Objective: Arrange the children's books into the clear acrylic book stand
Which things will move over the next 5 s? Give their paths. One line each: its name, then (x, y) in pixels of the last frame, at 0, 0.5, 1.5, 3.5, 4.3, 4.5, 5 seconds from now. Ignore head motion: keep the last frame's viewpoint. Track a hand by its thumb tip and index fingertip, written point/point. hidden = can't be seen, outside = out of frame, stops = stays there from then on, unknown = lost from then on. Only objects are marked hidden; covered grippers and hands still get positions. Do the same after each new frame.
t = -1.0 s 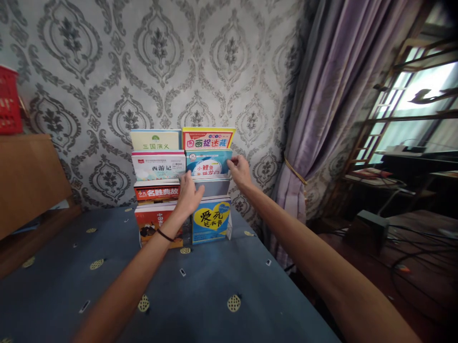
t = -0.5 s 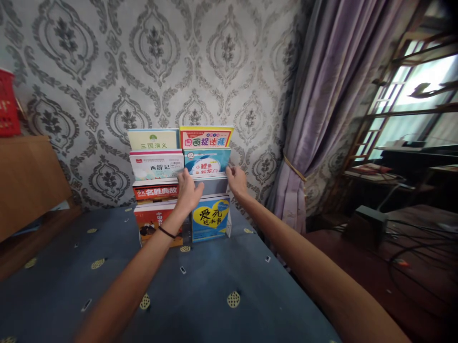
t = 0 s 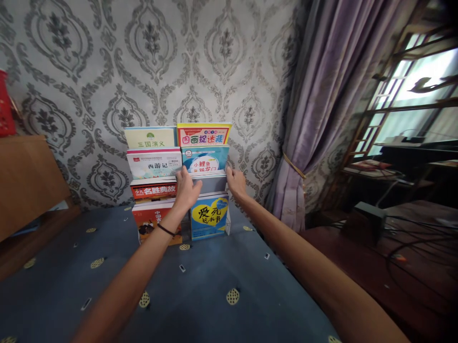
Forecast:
left hand: (199, 181)/(186, 163) (199, 181)/(186, 164) (200, 184)/(188, 165) (138, 200)/(136, 183) (135, 198)/(136, 183) stops
right hand: (227, 166)/(225, 178) (227, 168)/(224, 179) (228, 168)/(225, 181) (166, 201)/(167, 194) (162, 198)/(167, 195) (164, 197)/(173, 190) (160, 193)/(164, 189)

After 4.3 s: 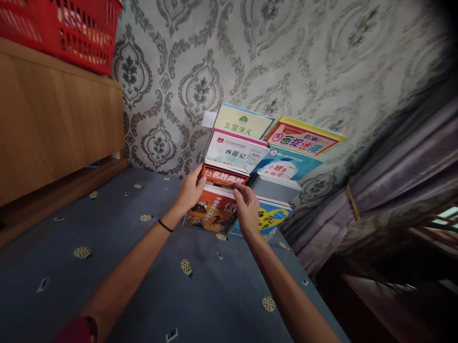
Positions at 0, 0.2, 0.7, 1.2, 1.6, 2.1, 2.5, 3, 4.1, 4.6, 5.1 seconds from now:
left hand: (204, 177)/(207, 162) (204, 178)/(206, 160) (205, 176)/(207, 159) (205, 176)/(205, 160) (193, 173)/(200, 162) (184, 169)/(192, 157) (188, 169)/(196, 162) (186, 180)/(192, 175) unknown
right hand: (235, 189)/(234, 186) (238, 188)/(243, 183) (236, 183)/(234, 179) (233, 183)/(234, 178) (239, 184)/(247, 174) (239, 190)/(247, 179) (232, 232)/(239, 221) (220, 249)/(223, 237) (220, 246)/(222, 231) (219, 247)/(220, 233) (218, 248)/(217, 234)

